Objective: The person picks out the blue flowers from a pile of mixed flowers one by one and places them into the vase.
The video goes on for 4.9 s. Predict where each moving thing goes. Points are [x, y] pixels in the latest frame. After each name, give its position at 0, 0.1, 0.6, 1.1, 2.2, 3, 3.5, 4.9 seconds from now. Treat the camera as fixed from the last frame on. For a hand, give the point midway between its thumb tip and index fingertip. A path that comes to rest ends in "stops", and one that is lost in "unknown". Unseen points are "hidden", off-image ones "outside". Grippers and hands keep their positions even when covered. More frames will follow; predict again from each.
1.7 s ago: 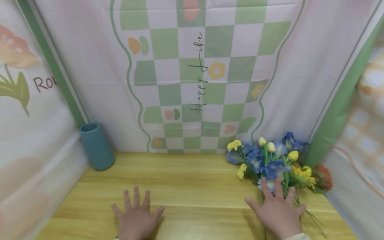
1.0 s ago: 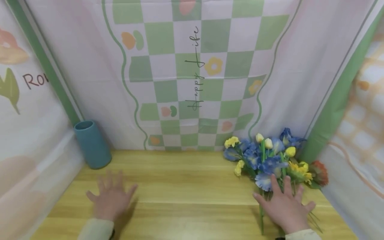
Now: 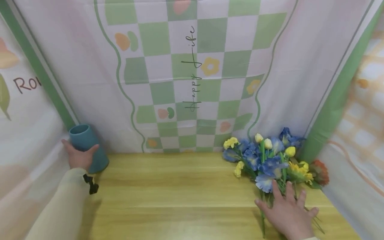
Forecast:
teal vase: [89, 147] [90, 147] [93, 149] [107, 154] [139, 175] [146, 181] [156, 180] [156, 180]
left hand: [87, 142] [87, 141] [93, 142] [106, 146] [140, 166] [146, 173] [148, 173] [158, 174]
right hand: [273, 188] [274, 189] [270, 189] [268, 187] [266, 188] [271, 186] [278, 183] unknown

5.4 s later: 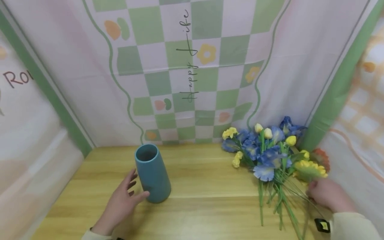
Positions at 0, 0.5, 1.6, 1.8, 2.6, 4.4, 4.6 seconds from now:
yellow sunflower: [310, 170] [325, 155] [204, 164] [198, 162] [177, 161] stops
left hand: [150, 178] [151, 173] [154, 170] stops
right hand: [319, 190] [335, 175] [210, 187] [203, 185] [190, 183] [301, 183] [305, 181]

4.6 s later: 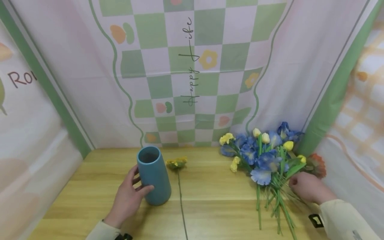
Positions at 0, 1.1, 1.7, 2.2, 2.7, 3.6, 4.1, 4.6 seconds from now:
blue iris: [267, 164] [242, 124] [181, 133] [158, 143] [114, 119] [109, 100] [130, 116] [144, 128]
left hand: [155, 173] [170, 185] [192, 165] [179, 167] [142, 146] [141, 129] [152, 141] [156, 151]
right hand: [302, 185] [251, 152] [196, 165] [178, 174] [167, 168] [162, 171] stops

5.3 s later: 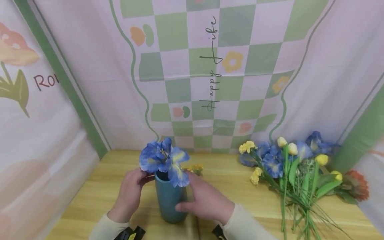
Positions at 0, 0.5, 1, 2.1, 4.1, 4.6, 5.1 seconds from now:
cream tulip: [281, 142] [281, 142] [282, 143] [265, 128] [207, 163] stops
yellow carnation: [247, 147] [247, 147] [247, 147] [247, 147] [247, 147] [247, 145] [253, 137]
left hand: [159, 169] [165, 183] [169, 185] stops
right hand: [187, 186] [250, 189] [290, 209] [269, 198] [290, 203] [292, 205] [283, 192]

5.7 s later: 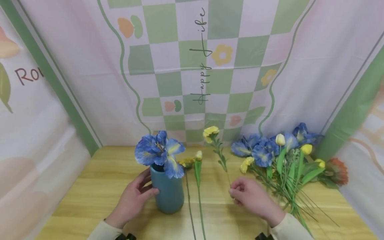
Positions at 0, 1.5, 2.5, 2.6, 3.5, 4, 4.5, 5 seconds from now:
yellow carnation: [211, 133] [190, 148] stops
yellow carnation: [247, 165] [247, 165] hidden hidden [194, 141] [184, 157] stops
right hand: [237, 191] [273, 197] unknown

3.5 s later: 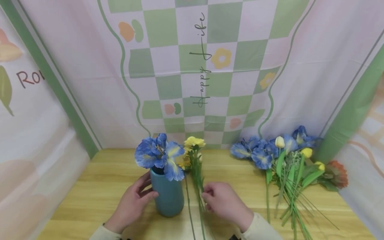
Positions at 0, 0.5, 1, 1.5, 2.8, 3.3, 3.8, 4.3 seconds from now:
yellow carnation: [194, 143] [184, 159] stops
blue iris: [305, 137] [305, 137] [305, 137] hidden [298, 81] [171, 91] [82, 145] hidden
left hand: [164, 180] [164, 180] [164, 180] [164, 180] [154, 184] [177, 200] [176, 193] [110, 156]
right hand: [210, 197] [201, 206] [237, 193] unknown

